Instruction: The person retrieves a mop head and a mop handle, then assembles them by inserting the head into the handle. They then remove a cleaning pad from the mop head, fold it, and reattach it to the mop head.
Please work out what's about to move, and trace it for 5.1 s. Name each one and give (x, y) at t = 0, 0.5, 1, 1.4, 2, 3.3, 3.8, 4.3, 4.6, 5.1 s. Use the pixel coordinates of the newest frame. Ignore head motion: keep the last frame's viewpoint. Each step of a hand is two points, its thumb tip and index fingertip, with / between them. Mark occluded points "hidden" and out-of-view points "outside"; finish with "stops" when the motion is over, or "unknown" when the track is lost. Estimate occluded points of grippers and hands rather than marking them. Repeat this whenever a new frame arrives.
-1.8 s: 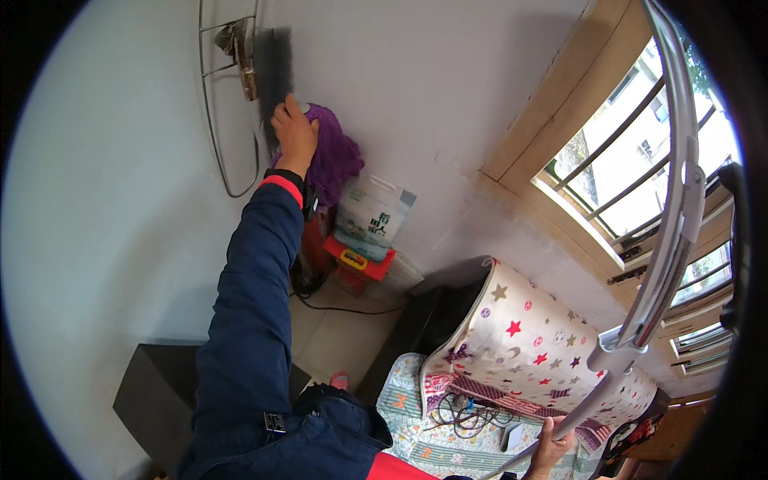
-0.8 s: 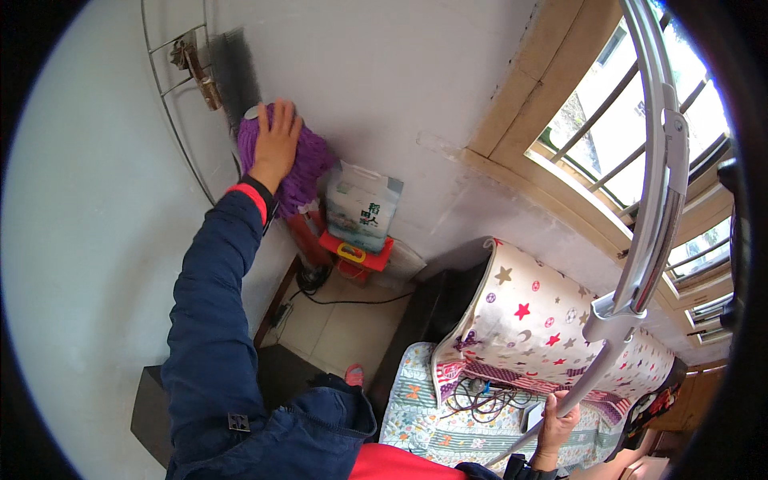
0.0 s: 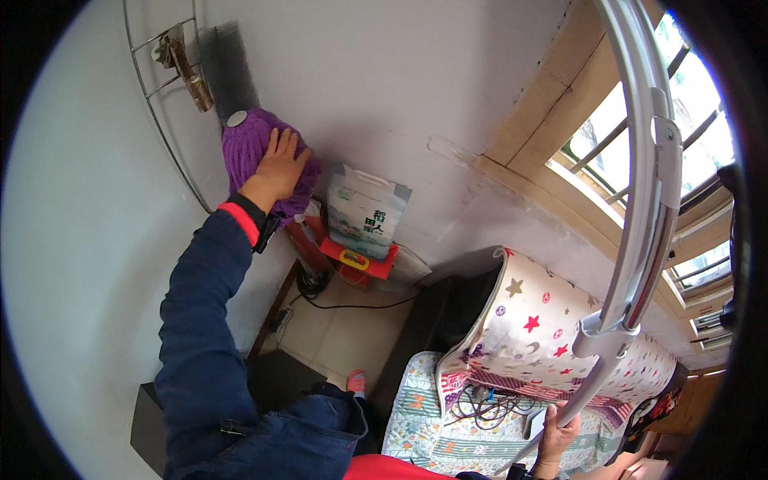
purple string mop: (258, 156) (280, 176) (295, 167) (291, 162) (273, 153) (273, 153) (287, 148) (291, 154) (328, 214) (284, 163)
white flat mop with handle: (654, 174) (660, 176) (664, 177) (641, 167) (627, 183) (230, 351) (247, 356) (253, 356) stops
left hand: (287, 173)/(306, 151) (258, 132)/(260, 108) (274, 121)/(284, 96) (272, 116)/(279, 92) (315, 177)/(312, 155) (320, 413)/(326, 395) (322, 415)/(325, 396) (324, 415)/(331, 397) (326, 411)/(332, 395) (329, 410)/(334, 396)
right hand: (548, 409)/(555, 409) (546, 404)/(554, 402) (542, 406)/(550, 405) (539, 406)/(547, 404) (539, 428)/(547, 429) (310, 205)/(350, 157) (285, 172)/(307, 152) (301, 170)/(312, 154) (336, 234)/(341, 215) (291, 176)/(303, 156)

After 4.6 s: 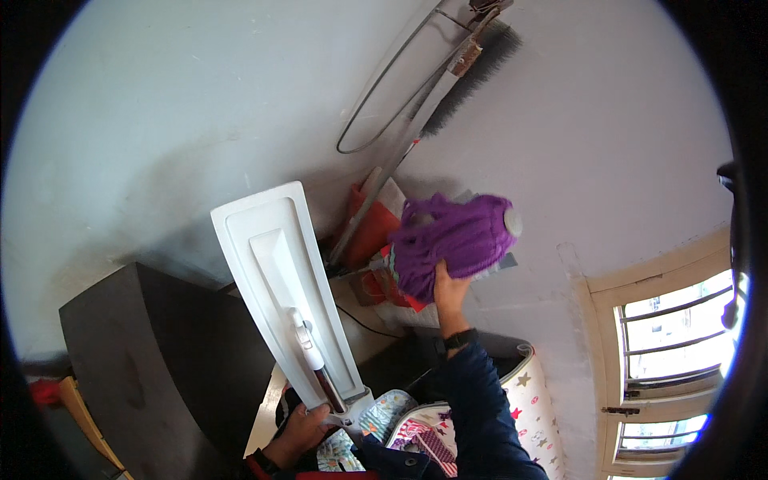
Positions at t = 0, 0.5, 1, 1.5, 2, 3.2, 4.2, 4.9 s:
purple string mop: (450, 240) (440, 171) (440, 164) (454, 151) (451, 167) (436, 250) (460, 336) (479, 288)
white flat mop with handle: (290, 302) (287, 306) (290, 303) (290, 306) (288, 309) (346, 372) (316, 345) (316, 345)
left hand: (322, 405)/(333, 392) (324, 405)/(332, 393) (326, 403)/(334, 391) (327, 406)/(334, 394) (324, 405)/(331, 393) (365, 434)/(368, 419) (407, 305)/(414, 292) (418, 311)/(413, 285)
right hand: (441, 259)/(452, 248) (434, 186)/(450, 177) (448, 183)/(468, 186) (427, 183)/(432, 153) (396, 204)/(401, 183) (478, 224)/(483, 200) (507, 321)/(501, 275) (532, 238)/(529, 224)

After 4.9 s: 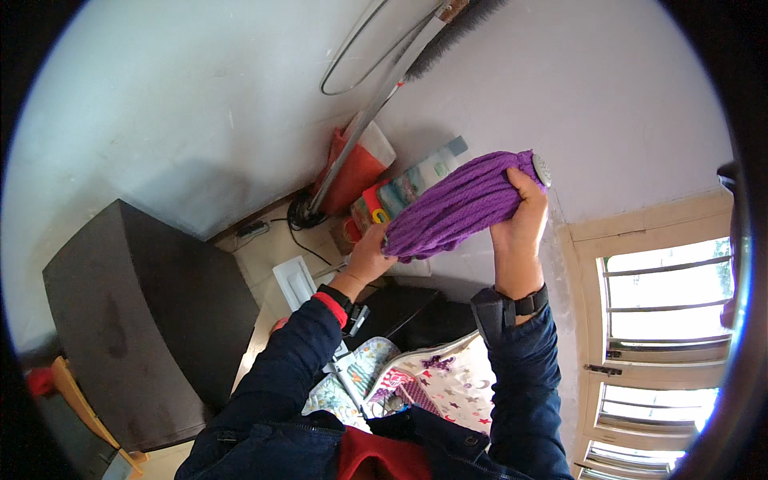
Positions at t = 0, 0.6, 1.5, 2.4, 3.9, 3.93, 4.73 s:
purple string mop: (458, 204) (446, 177) (423, 104) (424, 105) (423, 116) stops
white flat mop with handle: (300, 290) (300, 290) (300, 290) (300, 290) (376, 374) (385, 375) outside
left hand: (400, 250)/(395, 223) (386, 219)/(384, 194) (387, 156)/(367, 139) (382, 174)/(393, 157) (394, 447)/(390, 432) (397, 453)/(394, 438) outside
right hand: (512, 171)/(510, 158) (501, 149)/(497, 136) (461, 146)/(461, 138) (485, 416)/(484, 411) outside/(404, 476) outside/(401, 477) outside

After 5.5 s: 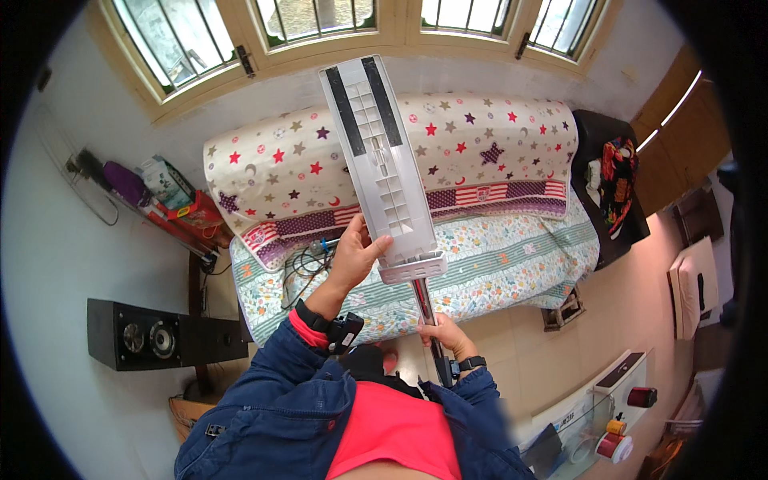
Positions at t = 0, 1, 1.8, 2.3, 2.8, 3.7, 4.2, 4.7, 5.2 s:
white flat mop with handle: (380, 162) (587, 254) (543, 157) (517, 143) (520, 142) (414, 173) (420, 158) (406, 163) (459, 174)
gray and white mop pad: hidden (401, 250) (471, 234) (497, 275) (457, 251) (469, 312) (411, 229) (431, 267) (464, 286)
left hand: (391, 237)/(383, 213) (401, 262)/(396, 268) (457, 226)/(473, 230) (470, 218)/(485, 213) (419, 212)/(418, 196) (460, 307)/(474, 273) (395, 234)/(381, 194) (441, 217)/(439, 236) (457, 218)/(469, 233)
right hand: (415, 327)/(416, 329) (479, 315)/(480, 319) (485, 264)/(491, 263) (518, 284)/(521, 274) (498, 286)/(500, 276) (476, 292)/(475, 283) (483, 282)/(485, 275) (473, 274)/(476, 261) (467, 279)/(468, 269)

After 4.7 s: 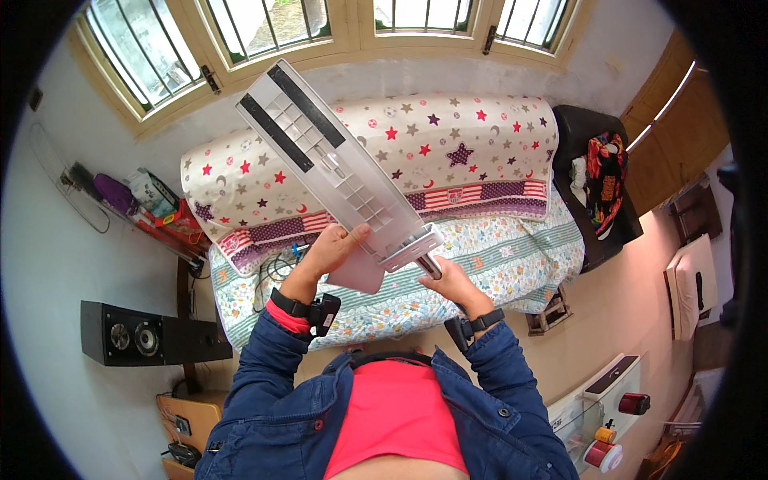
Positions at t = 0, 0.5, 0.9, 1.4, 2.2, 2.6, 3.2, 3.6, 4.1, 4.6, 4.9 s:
white flat mop with handle: (336, 172) (397, 178) (418, 210) (473, 247) (484, 246) (484, 227) (479, 236) (488, 243) (490, 249) (490, 248) (481, 253)
gray and white mop pad: (358, 274) (392, 294) (411, 312) (411, 341) (346, 234) (428, 235) (423, 237) (395, 221) (415, 231) (408, 237) (384, 249)
left hand: (366, 225)/(371, 242) (382, 224)/(401, 239) (402, 244)/(421, 251) (424, 279)/(431, 292) (352, 260)/(345, 263) (395, 305)/(412, 295) (404, 281)/(422, 263) (400, 277)/(402, 241) (412, 282)/(422, 250) (397, 261)/(420, 247) (391, 247)/(407, 249)
right hand: (419, 280)/(425, 267) (421, 285)/(423, 274) (473, 242)/(457, 246) (507, 254)/(450, 238) (488, 238)/(460, 236) (471, 233)/(451, 230) (456, 238)/(451, 238) (467, 242)/(460, 242) (476, 249)/(463, 248) (469, 252)/(461, 250) (453, 260)/(450, 255)

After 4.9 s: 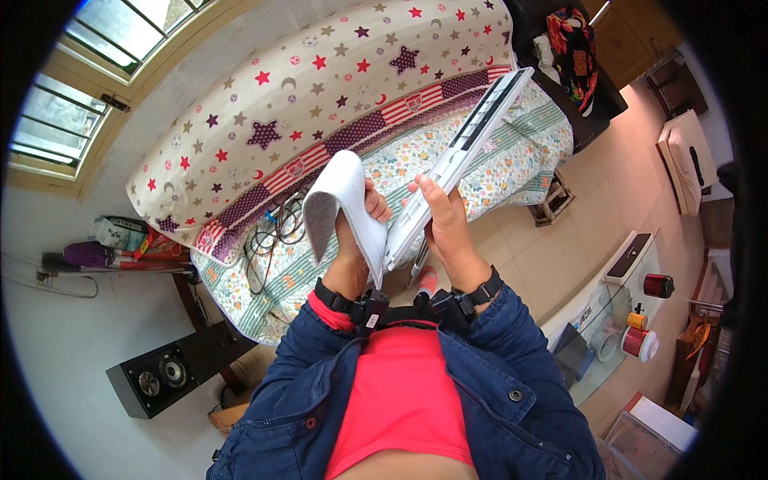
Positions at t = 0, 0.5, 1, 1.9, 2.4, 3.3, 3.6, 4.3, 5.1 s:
white flat mop with handle: (458, 162) (470, 174) (466, 166) (459, 156) (452, 152) (464, 148) (459, 147) (502, 215) (501, 239)
gray and white mop pad: (342, 192) (315, 207) (322, 203) (326, 201) (319, 201) (401, 166) (399, 146) (471, 168) (475, 189)
left hand: (348, 187)/(368, 183) (324, 192)/(336, 190) (331, 191)/(345, 186) (334, 185)/(350, 180) (325, 181)/(337, 180) (405, 246)/(396, 188) (383, 214)/(392, 191) (418, 199)/(435, 194) (440, 241)/(477, 224)
right hand: (426, 180)/(421, 173) (424, 199)/(424, 177) (430, 184)/(428, 169) (429, 172)/(423, 165) (410, 173)/(413, 168) (435, 149)/(424, 154) (435, 150)/(417, 166) (496, 212)/(506, 166) (512, 238)/(525, 190)

